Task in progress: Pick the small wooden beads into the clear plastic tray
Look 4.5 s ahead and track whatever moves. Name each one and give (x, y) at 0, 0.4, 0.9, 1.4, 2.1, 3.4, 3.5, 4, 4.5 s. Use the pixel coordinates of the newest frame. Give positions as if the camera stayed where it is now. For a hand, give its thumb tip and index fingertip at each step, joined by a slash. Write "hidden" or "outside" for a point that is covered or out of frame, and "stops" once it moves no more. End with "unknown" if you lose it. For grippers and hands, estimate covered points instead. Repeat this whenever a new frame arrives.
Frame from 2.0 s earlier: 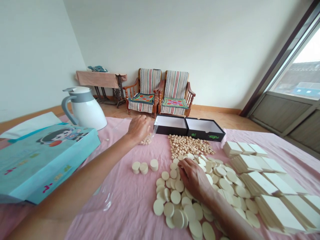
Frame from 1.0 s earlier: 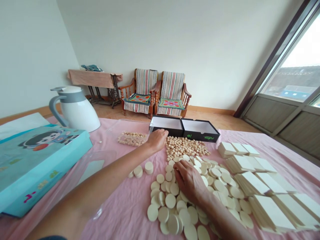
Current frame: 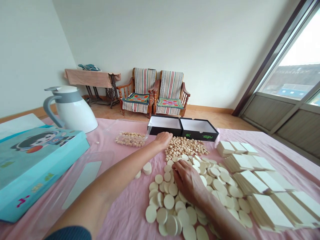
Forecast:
left hand: (166, 141)/(170, 140) (157, 130)/(160, 129) (161, 137)/(163, 137) (164, 138)/(167, 139) (161, 146)/(162, 148) (160, 144)/(163, 145) (164, 149)/(167, 150) (164, 153)/(168, 153) (146, 131)/(150, 131)

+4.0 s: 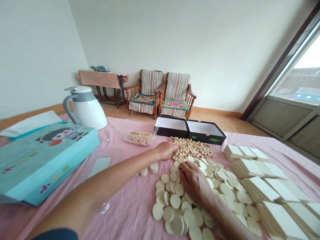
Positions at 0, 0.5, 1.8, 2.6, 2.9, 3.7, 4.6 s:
left hand: (170, 153)/(174, 153) (154, 131)/(158, 131) (143, 125)/(145, 125) (174, 146)/(177, 148) (169, 139)/(172, 140) (172, 149)/(175, 148) (160, 134)/(163, 134)

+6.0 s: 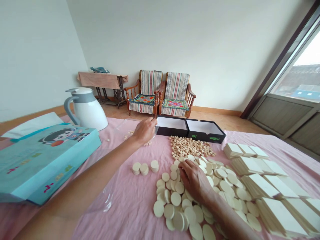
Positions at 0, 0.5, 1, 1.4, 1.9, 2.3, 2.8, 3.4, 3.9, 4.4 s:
left hand: (154, 127)/(157, 129) (169, 146)/(173, 145) (167, 143)/(171, 143) (143, 128)/(146, 127) (170, 153)/(174, 154) (171, 155)/(174, 155) (155, 130)/(157, 131) (174, 160)/(175, 158) (157, 137)/(160, 138) (166, 145)/(168, 147)

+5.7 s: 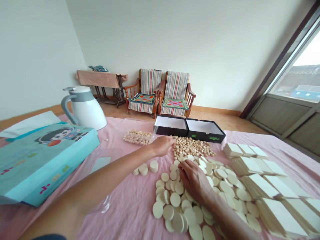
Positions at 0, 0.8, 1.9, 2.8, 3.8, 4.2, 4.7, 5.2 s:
left hand: (169, 147)/(173, 148) (158, 130)/(160, 130) (165, 149)/(169, 150) (176, 153)/(179, 152) (172, 149)/(173, 150) (174, 152)/(176, 152) (158, 133)/(161, 133) (175, 160)/(177, 161)

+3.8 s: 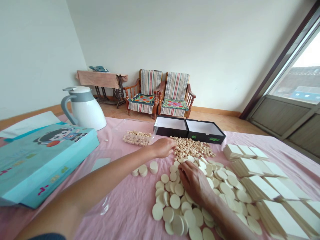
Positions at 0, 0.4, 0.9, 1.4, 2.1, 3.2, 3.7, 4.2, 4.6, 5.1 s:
left hand: (172, 150)/(173, 151) (174, 153)/(176, 153) (158, 134)/(161, 133) (174, 161)/(177, 162) (153, 131)/(157, 131) (156, 196)/(161, 208) (143, 196)/(150, 205) (146, 195)/(151, 207) (146, 196)/(151, 207) (144, 191)/(151, 199)
right hand: (181, 170)/(179, 173) (182, 170)/(179, 173) (181, 170)/(179, 173) (182, 170)/(180, 174) (181, 169)/(179, 173) (185, 155)/(183, 155) (176, 139)/(174, 138) (168, 131)/(165, 130) (163, 128)/(160, 129) (169, 138)/(167, 140)

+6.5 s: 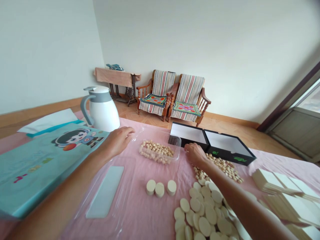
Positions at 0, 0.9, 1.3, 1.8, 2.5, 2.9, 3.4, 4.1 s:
left hand: (132, 138)/(136, 134) (145, 140)/(145, 143) (143, 141)/(143, 146) stops
right hand: (189, 151)/(186, 151) (193, 159)/(191, 162) (195, 157)/(192, 158) (176, 145)/(172, 143) (192, 158)/(188, 159) (181, 144)/(177, 144) (190, 144)/(187, 146) (191, 154)/(188, 152)

